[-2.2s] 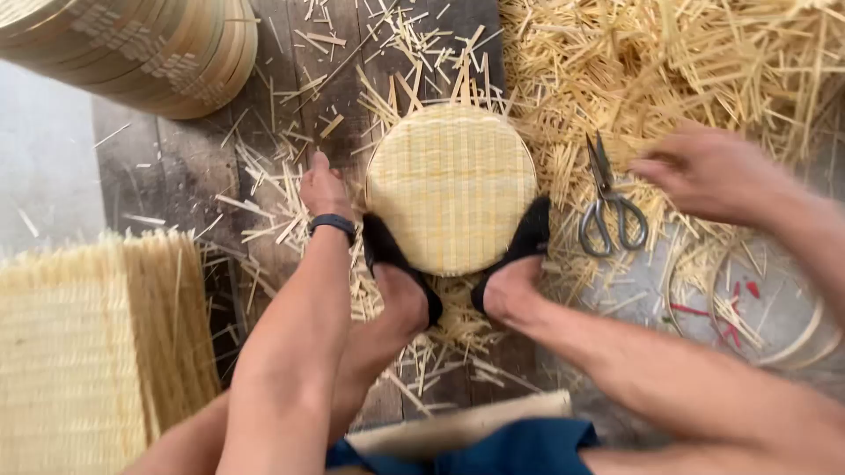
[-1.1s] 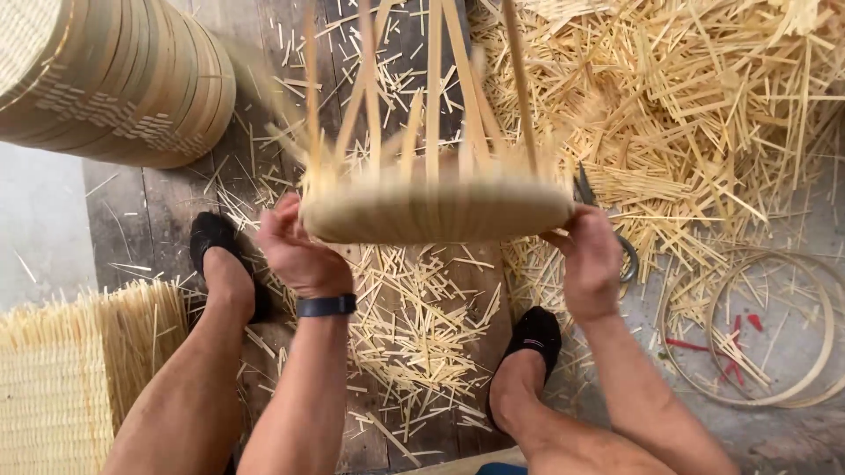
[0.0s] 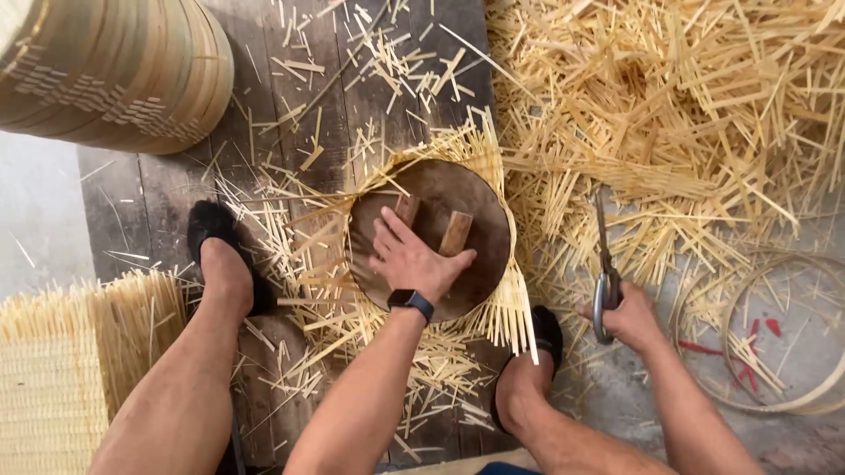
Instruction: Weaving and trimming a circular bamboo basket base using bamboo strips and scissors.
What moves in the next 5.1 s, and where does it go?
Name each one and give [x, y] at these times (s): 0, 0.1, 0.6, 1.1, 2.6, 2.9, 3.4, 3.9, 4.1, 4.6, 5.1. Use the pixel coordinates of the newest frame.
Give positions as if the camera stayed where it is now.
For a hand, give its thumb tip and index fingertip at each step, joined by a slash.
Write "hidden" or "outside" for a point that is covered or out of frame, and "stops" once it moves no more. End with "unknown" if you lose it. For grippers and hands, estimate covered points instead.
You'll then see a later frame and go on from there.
round woven bamboo tray: [430, 241] [428, 244] [432, 245] [433, 247] [426, 258] [426, 258] [427, 258] [428, 268] [431, 269] [424, 261] [429, 260]
dark wooden disc mold with two cleats: [430, 241] [428, 244] [432, 244] [433, 247] [427, 258] [427, 258] [427, 258] [429, 268] [431, 269] [425, 262] [430, 260]
large metal scissors: [606, 270] [599, 294] [541, 263] [530, 223] [522, 218] [533, 227] [537, 229] [539, 234] [511, 216] [506, 212] [514, 217]
left hand: [468, 255]/[382, 208] [463, 257]/[384, 210] [467, 265]/[395, 205] [466, 272]/[396, 207] [473, 273]/[380, 237] [463, 299]/[392, 223] [452, 311]/[404, 220] [438, 328]/[419, 229] [438, 331]/[422, 230] [470, 285]/[412, 221] [458, 310]/[438, 225]
right hand: [588, 312]/[605, 300] [577, 311]/[611, 317] [528, 285]/[561, 268] [529, 239]/[565, 226] [523, 234]/[556, 211] [552, 235]/[565, 233] [540, 245]/[564, 233] [539, 248]/[571, 240] [529, 224]/[548, 202] [519, 225]/[537, 202] [521, 228]/[545, 209]

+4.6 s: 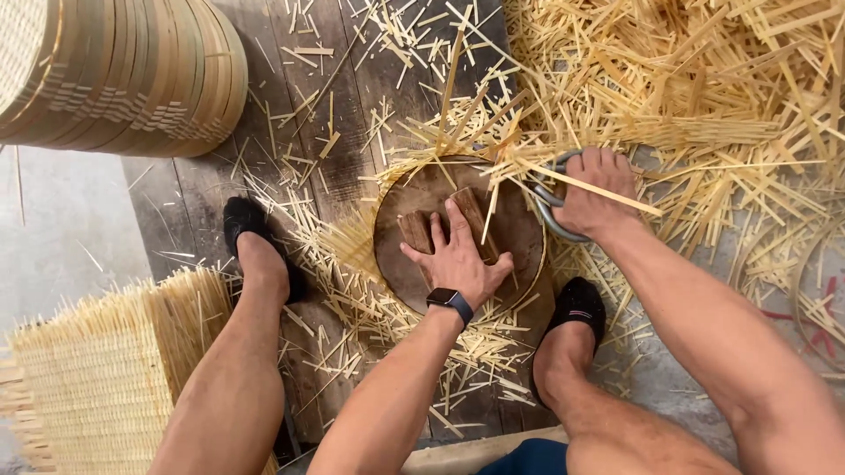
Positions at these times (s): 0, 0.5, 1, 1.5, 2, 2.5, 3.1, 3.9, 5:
large metal scissors: [544, 182] [553, 186] [555, 189] [549, 191] [557, 188] [575, 205] [572, 219] [545, 192] [567, 191]
left hand: [508, 261]/[443, 200] [498, 287]/[470, 202] [474, 297]/[487, 214] [465, 286]/[483, 228] [459, 275]/[482, 241] [468, 193]/[401, 215] [478, 190]/[403, 212] [491, 209]/[412, 203] [497, 263]/[449, 198]
right hand: [558, 195]/[577, 168] [560, 198]/[587, 175] [547, 200]/[588, 166] [567, 197]/[586, 177] [556, 201]/[588, 178] [593, 221]/[610, 185] [596, 229]/[601, 226] [566, 191]/[582, 163] [593, 195]/[592, 186]

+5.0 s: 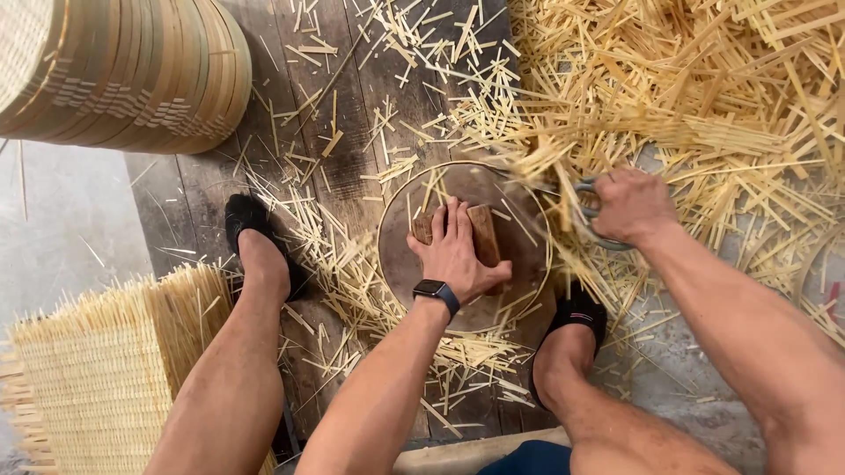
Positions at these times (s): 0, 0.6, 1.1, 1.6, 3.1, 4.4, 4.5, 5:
round woven bamboo tray: [465, 248] [463, 252] [463, 252] [463, 252] [465, 248] [485, 212] [487, 211] [477, 212]
dark wooden disc mold with two cleats: [465, 248] [463, 252] [463, 252] [463, 252] [464, 249] [487, 209] [488, 208] [484, 196]
large metal scissors: [578, 198] [598, 172] [643, 295] [741, 110] [678, 203] stops
heap of bamboo offcuts: [693, 95] [693, 95] [693, 95] [825, 71] [804, 83] stops
left hand: [506, 269]/[459, 202] [506, 279]/[466, 206] [508, 280]/[465, 205] [488, 271]/[461, 211] [405, 199]/[398, 188] [468, 291]/[454, 294] [468, 290]/[454, 293] [430, 244]/[413, 238]
right hand: [604, 202]/[602, 193] [593, 189]/[614, 197] [652, 314]/[666, 316] [711, 133]/[769, 155] [533, 271]/[549, 262] [560, 251]/[571, 254] [561, 250]/[571, 252] [458, 224]/[492, 188]

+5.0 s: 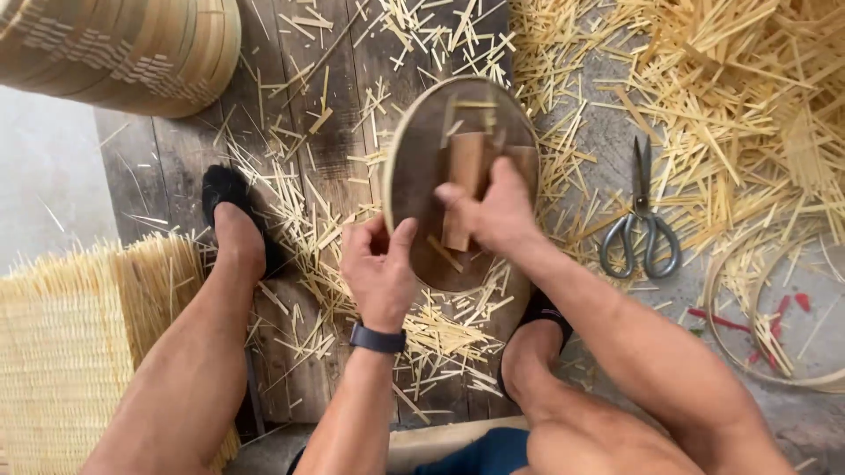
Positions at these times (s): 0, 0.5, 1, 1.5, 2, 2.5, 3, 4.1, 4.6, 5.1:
round woven bamboo tray: [459, 185] [507, 146] [512, 145] [375, 141] [445, 198] [452, 185] outside outside outside outside
dark wooden disc mold with two cleats: [465, 185] [506, 180] [520, 220] [483, 220] [465, 213] [447, 206] [429, 199] stops
left hand: [409, 226]/[393, 221] [452, 171]/[444, 138] [467, 172]/[461, 136] [235, 57]/[243, 129] [366, 115]/[362, 152] [498, 281]/[514, 243] [220, 121]/[233, 106] outside outside outside
right hand: [438, 209]/[473, 180] [482, 200]/[480, 171] [523, 236]/[517, 198] [507, 272]/[497, 254] [528, 306]/[520, 290] [540, 298]/[531, 284] [535, 293]/[528, 280] [542, 287]/[534, 276] stops

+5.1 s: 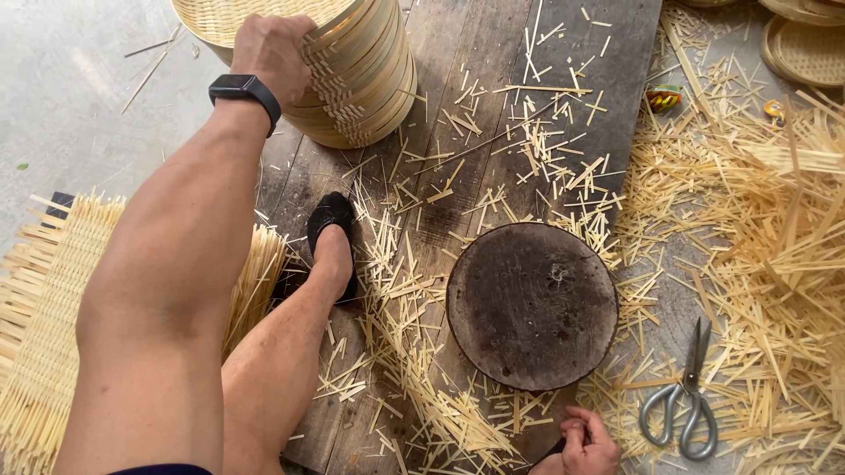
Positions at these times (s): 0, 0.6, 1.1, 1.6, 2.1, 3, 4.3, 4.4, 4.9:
round woven bamboo tray: [264, 11] [284, 18] hidden hidden hidden hidden hidden hidden hidden
square woven bamboo mat: [69, 317] [118, 323] [86, 233] [538, 306] [540, 300] [531, 294] stops
thin bamboo hoop: outside outside outside outside outside outside [733, 378] [714, 387] [667, 433]
left hand: [298, 55]/[308, 32] [227, 321]/[171, 297] [50, 277]/[47, 276] [521, 413]/[540, 386] [490, 310]/[462, 275] [505, 381]/[549, 327] [517, 262]/[541, 283] [510, 263]/[532, 285] [508, 269]/[516, 300]
right hand: [579, 423]/[572, 411] [579, 404]/[576, 396] [558, 392]/[549, 404] [626, 357]/[627, 348] [620, 352]/[620, 344] outside outside/[831, 358] outside/[805, 353] [808, 344]/[773, 375]

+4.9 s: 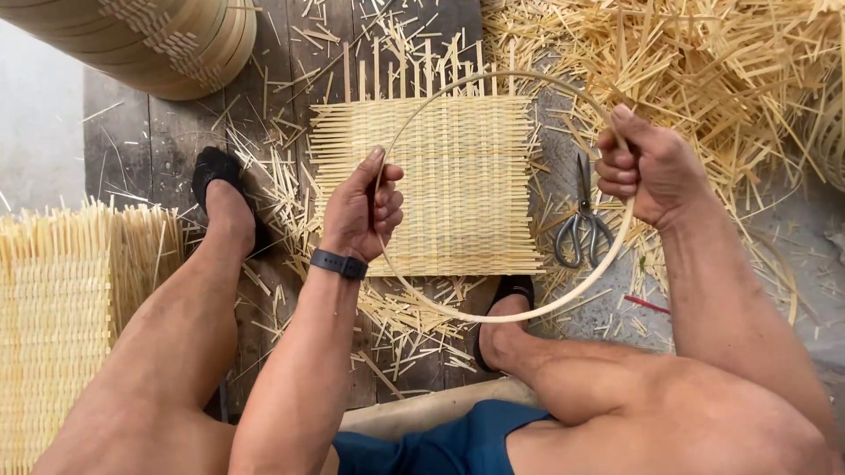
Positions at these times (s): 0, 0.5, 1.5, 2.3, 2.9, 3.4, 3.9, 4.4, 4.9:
thin bamboo hoop: [503, 195] [418, 124] [414, 159] [447, 23] [434, 154] [439, 161] [430, 171] [430, 169] [422, 130]
left hand: [374, 150]/[393, 176] [360, 127]/[394, 146] [342, 165]/[331, 155] [440, 51]/[442, 29] [357, 184]/[346, 160] [360, 190]/[350, 177] [363, 195]/[353, 188] [359, 196]/[351, 192] [420, 117]/[412, 96]
right hand: [625, 105]/[611, 145] [619, 87]/[610, 80] [509, 167]/[514, 161] [454, 84]/[476, 46] [518, 182]/[515, 167] [511, 179]/[517, 174] [509, 186]/[515, 182] [510, 180]/[515, 180] [393, 266]/[398, 211]

